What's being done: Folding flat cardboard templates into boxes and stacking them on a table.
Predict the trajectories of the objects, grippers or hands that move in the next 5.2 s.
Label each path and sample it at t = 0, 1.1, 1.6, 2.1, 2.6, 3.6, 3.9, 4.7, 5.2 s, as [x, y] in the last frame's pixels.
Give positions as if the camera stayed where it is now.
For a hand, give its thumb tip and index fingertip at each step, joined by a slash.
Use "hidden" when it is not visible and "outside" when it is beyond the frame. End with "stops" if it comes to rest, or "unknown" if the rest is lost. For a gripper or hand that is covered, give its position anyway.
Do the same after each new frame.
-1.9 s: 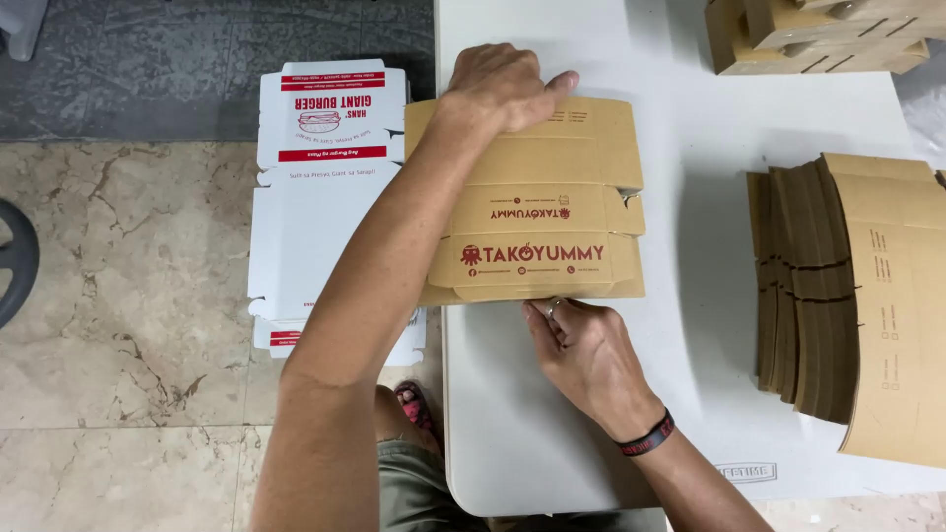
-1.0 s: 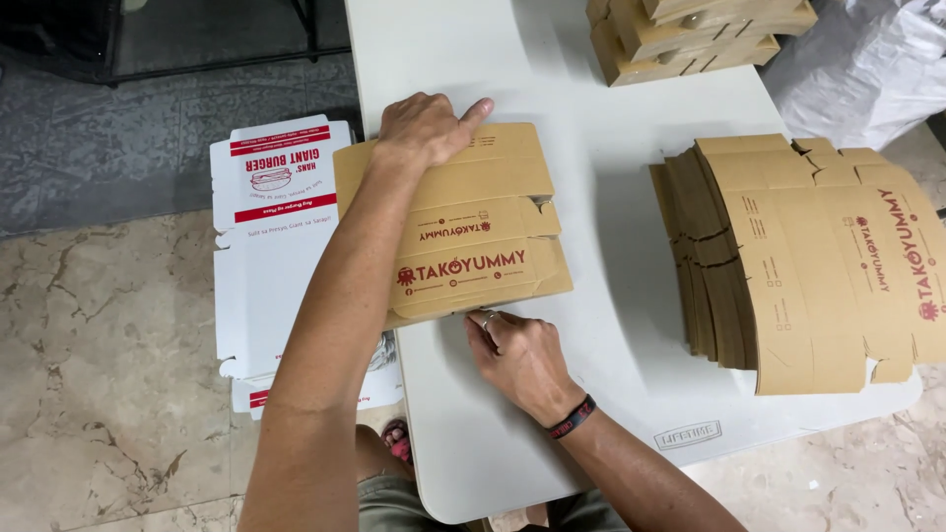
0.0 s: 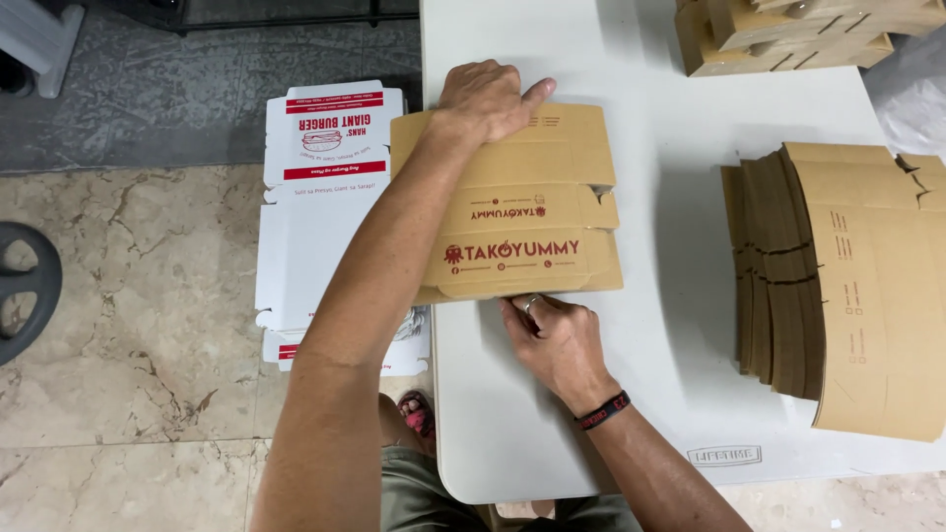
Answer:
stack of brown Takoyummy box templates: [506, 201] [512, 230] [512, 230] [512, 230] [512, 230] [512, 230] [506, 222] [503, 229] [511, 251]
bundle of brown Takoyummy box templates: [879, 288] [879, 288] [924, 298] [916, 295] [938, 294] outside stops
left hand: [553, 82]/[502, 125] [816, 438]/[770, 264] [904, 446]/[869, 295] [923, 414]/[830, 348] [897, 404]/[842, 376] [459, 322]/[409, 263] [435, 313]/[389, 266] [424, 297]/[398, 257] [409, 337]/[369, 318]
right hand: [506, 304]/[518, 315] outside outside outside outside outside [612, 283]/[627, 260] [594, 291]/[610, 267] [630, 293]/[642, 272]

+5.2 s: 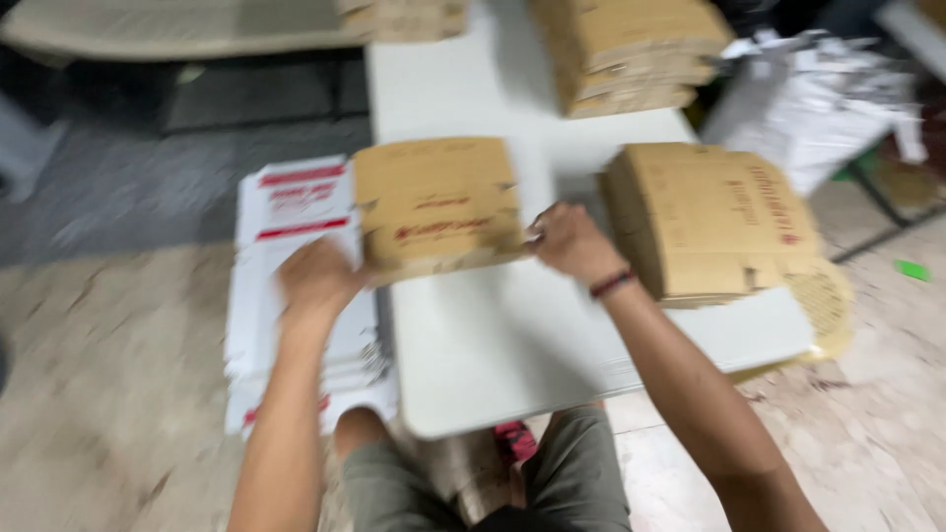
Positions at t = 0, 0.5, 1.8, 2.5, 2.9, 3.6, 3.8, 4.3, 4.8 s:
bundle of brown Takoyummy box templates: [714, 214] [719, 218] [715, 213] [728, 184] [520, 300] [488, 309] stops
left hand: [373, 279]/[342, 277] [731, 290]/[655, 231] [677, 291]/[642, 236] [669, 331]/[605, 245] [462, 340]/[383, 260] [436, 347]/[378, 270] [433, 354]/[391, 284] [429, 346]/[390, 290] [425, 347]/[401, 297]
right hand: [529, 239]/[537, 226] [760, 192]/[796, 198] [752, 200]/[807, 189] [786, 140]/[776, 149] [544, 288]/[565, 261] [518, 323]/[569, 224] [705, 253]/[673, 292] [721, 347]/[684, 399] [742, 368]/[701, 403]

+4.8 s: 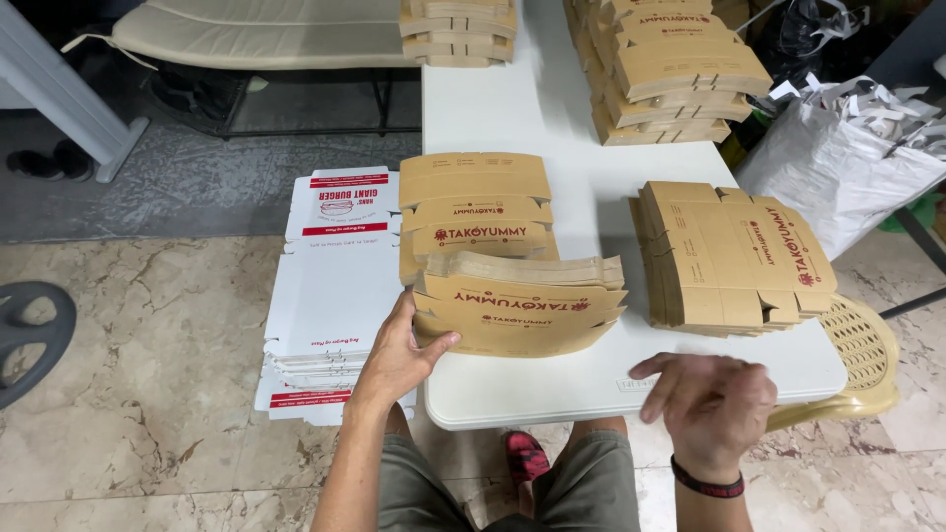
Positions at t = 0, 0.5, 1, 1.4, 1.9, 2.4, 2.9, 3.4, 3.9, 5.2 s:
bundle of brown Takoyummy box templates: [519, 303] [512, 304] [433, 413] [356, 506] outside outside outside outside outside outside
left hand: [453, 336]/[435, 289] [459, 343]/[437, 293] [250, 462]/[319, 383] [323, 524]/[319, 505] outside [295, 519]/[263, 485] [334, 516]/[357, 526] [285, 522]/outside outside outside
right hand: [755, 376]/[713, 410] [477, 311]/[518, 267] [487, 387]/[538, 380] [412, 455]/[480, 471] outside/[347, 489] [367, 526]/[408, 494] outside/[394, 519] outside/[380, 487] outside outside

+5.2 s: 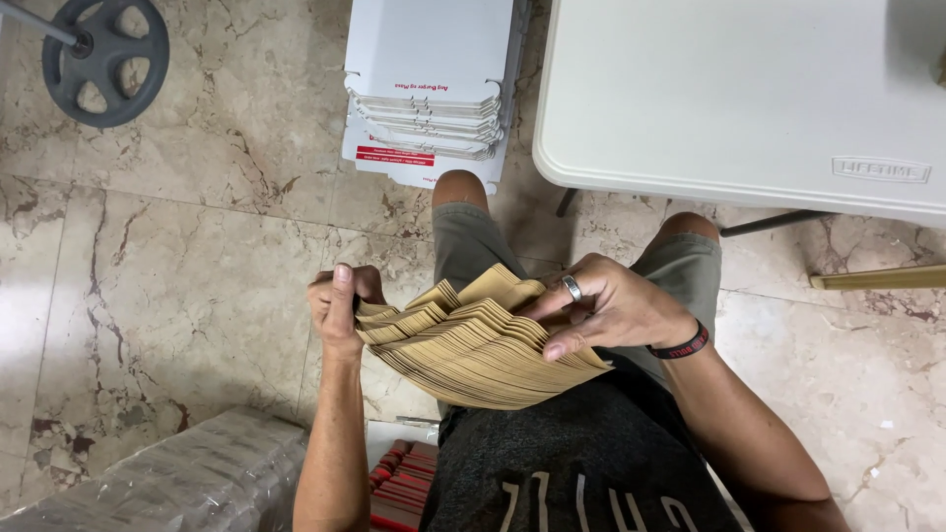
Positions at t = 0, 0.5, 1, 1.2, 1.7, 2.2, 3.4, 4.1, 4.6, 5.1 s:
bundle of brown Takoyummy box templates: [476, 343] [480, 341] [477, 340] [478, 340] [478, 343] [484, 335] [482, 334] [473, 322] stops
left hand: [345, 265]/[374, 315] [349, 266]/[373, 315] [349, 266]/[372, 313] [351, 264]/[375, 313] [355, 261]/[377, 312] [362, 257]/[380, 309] [359, 258]/[377, 311] [361, 239]/[382, 282] stops
right hand: [545, 362]/[519, 327] [536, 325]/[509, 318] [536, 308]/[506, 299] [541, 310]/[509, 300] [538, 310]/[503, 300] [539, 353]/[506, 308] [536, 350]/[503, 302] [520, 323]/[491, 276] [512, 298]/[484, 245] [506, 339]/[479, 282]

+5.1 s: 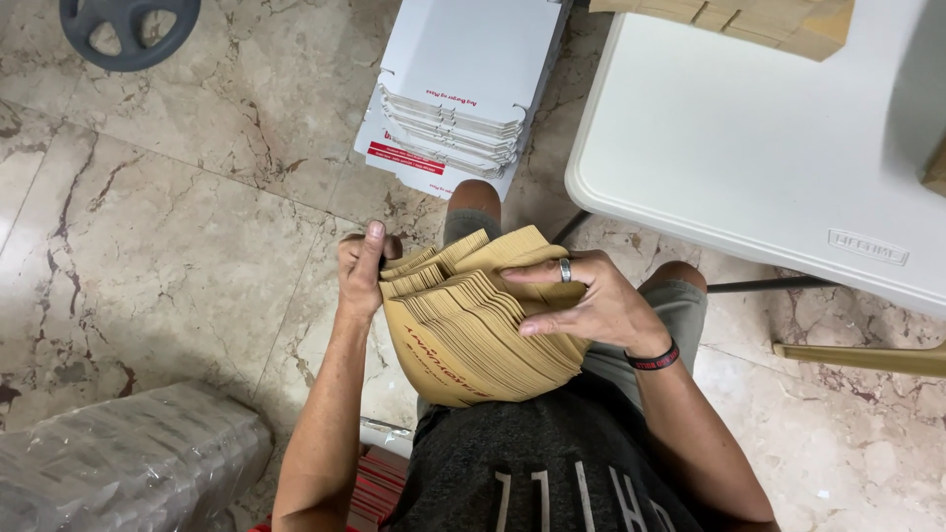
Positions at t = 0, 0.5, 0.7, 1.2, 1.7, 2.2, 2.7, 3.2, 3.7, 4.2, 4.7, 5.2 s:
left hand: [381, 224]/[393, 272] [380, 228]/[394, 272] [379, 229]/[394, 272] [383, 229]/[397, 273] [385, 231]/[398, 276] [387, 232]/[399, 278] [388, 234]/[381, 282] [390, 235]/[383, 283] [391, 236]/[385, 282] [396, 231]/[390, 280] [398, 236]/[386, 285] [396, 242]/[395, 287]
right hand: [522, 337]/[505, 280] [525, 335]/[507, 282] [528, 332]/[508, 282] [534, 294]/[505, 278] [517, 351]/[505, 278] [521, 335]/[508, 282] [528, 352]/[494, 284] [519, 347]/[496, 283] [519, 339]/[500, 286] [517, 369]/[490, 288] [515, 360]/[493, 293] [515, 365]/[494, 298]

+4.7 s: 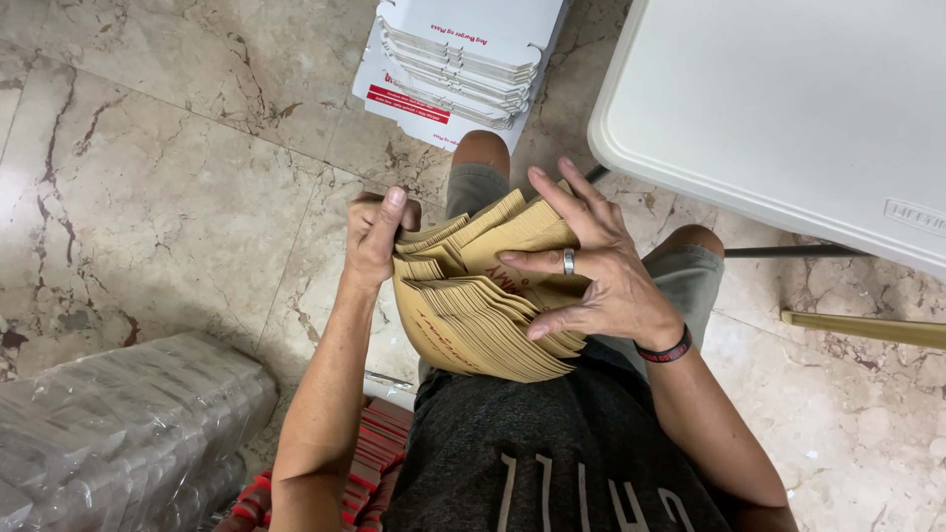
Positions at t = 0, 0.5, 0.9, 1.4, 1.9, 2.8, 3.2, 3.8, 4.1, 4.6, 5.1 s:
left hand: [399, 194]/[387, 248] [397, 200]/[396, 249] [395, 201]/[398, 250] [400, 198]/[398, 249] [401, 196]/[394, 249] [405, 186]/[402, 239] [405, 190]/[402, 243] [404, 187]/[397, 240] [408, 189]/[408, 242] [409, 190]/[398, 242] [416, 185]/[398, 238]
right hand: [526, 335]/[505, 261] [527, 341]/[505, 267] [528, 341]/[504, 268] [531, 348]/[501, 268] [520, 345]/[501, 265] [513, 345]/[498, 255] [512, 331]/[498, 261] [501, 358]/[493, 263] [509, 345]/[497, 261] [508, 277]/[514, 230] [503, 355]/[486, 266]

